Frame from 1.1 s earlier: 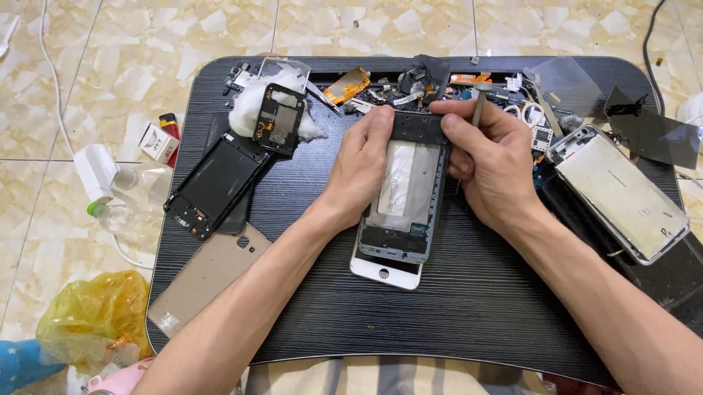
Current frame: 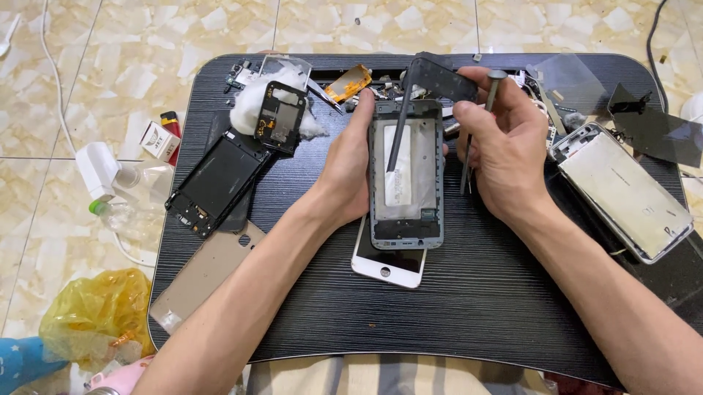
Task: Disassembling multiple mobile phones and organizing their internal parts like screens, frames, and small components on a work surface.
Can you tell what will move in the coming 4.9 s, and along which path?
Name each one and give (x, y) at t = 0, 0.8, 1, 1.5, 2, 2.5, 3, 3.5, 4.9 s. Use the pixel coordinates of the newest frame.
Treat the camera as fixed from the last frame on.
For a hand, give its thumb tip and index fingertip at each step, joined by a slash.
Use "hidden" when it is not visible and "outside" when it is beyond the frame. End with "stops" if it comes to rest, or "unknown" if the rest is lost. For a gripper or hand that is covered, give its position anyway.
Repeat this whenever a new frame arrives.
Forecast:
gray phone chassis with silver plate: (406, 176) (379, 118) (415, 116) (412, 95) (440, 143) (430, 145) (424, 145) (426, 150) (414, 149)
black plastic phone frame with thin rails: (437, 90) (423, 110) (467, 71) (486, 56) (473, 64) (461, 72) (444, 91) (435, 97) (266, 173)
small gray screwdriver: (483, 118) (467, 143) (513, 105) (509, 109) (514, 95) (503, 91) (484, 103) (478, 106) (270, 173)
left hand: (366, 91)/(430, 108) (310, 88)/(337, 38) (325, 79)/(363, 54) (373, 105)/(365, 88) (400, 124)/(434, 117) (393, 100)/(442, 109) (393, 105)/(437, 113) (409, 124)/(428, 110) (362, 106)/(410, 111)
right hand: (460, 110)/(460, 73) (451, 122)/(452, 91) (495, 88)/(501, 66) (503, 77)/(513, 52) (491, 85)/(503, 52) (478, 91)/(494, 50) (459, 109)/(469, 67) (454, 110)/(461, 68) (268, 157)/(270, 135)

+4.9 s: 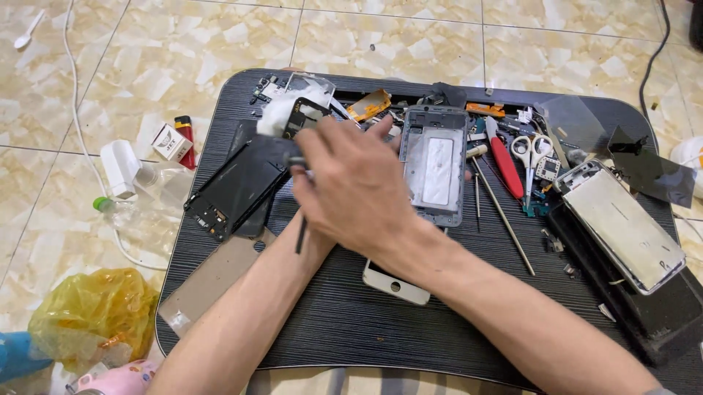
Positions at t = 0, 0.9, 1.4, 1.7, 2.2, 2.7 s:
gray phone chassis with silver plate: (433, 166) (429, 167) (436, 165) (425, 180) (438, 165) (437, 166)
black plastic phone frame with thin rails: (294, 176) (234, 199) stops
small black phone module with orange contacts: (308, 116) (310, 116) (313, 99) (366, 96) (450, 117) (447, 123)
small gray screwdriver: (301, 176) (267, 159) (310, 146) (401, 94) (499, 94) (502, 104)
left hand: (389, 122)/(432, 130) (397, 120)/(432, 132) (399, 127)/(430, 134) (402, 129)/(429, 136) (410, 126)/(452, 129) (414, 130)/(446, 131)
right hand: (301, 160)/(305, 140) (280, 166)/(280, 150) (319, 141)/(314, 125) (390, 98)/(390, 82) (479, 99)/(470, 93) (477, 110)/(473, 93)

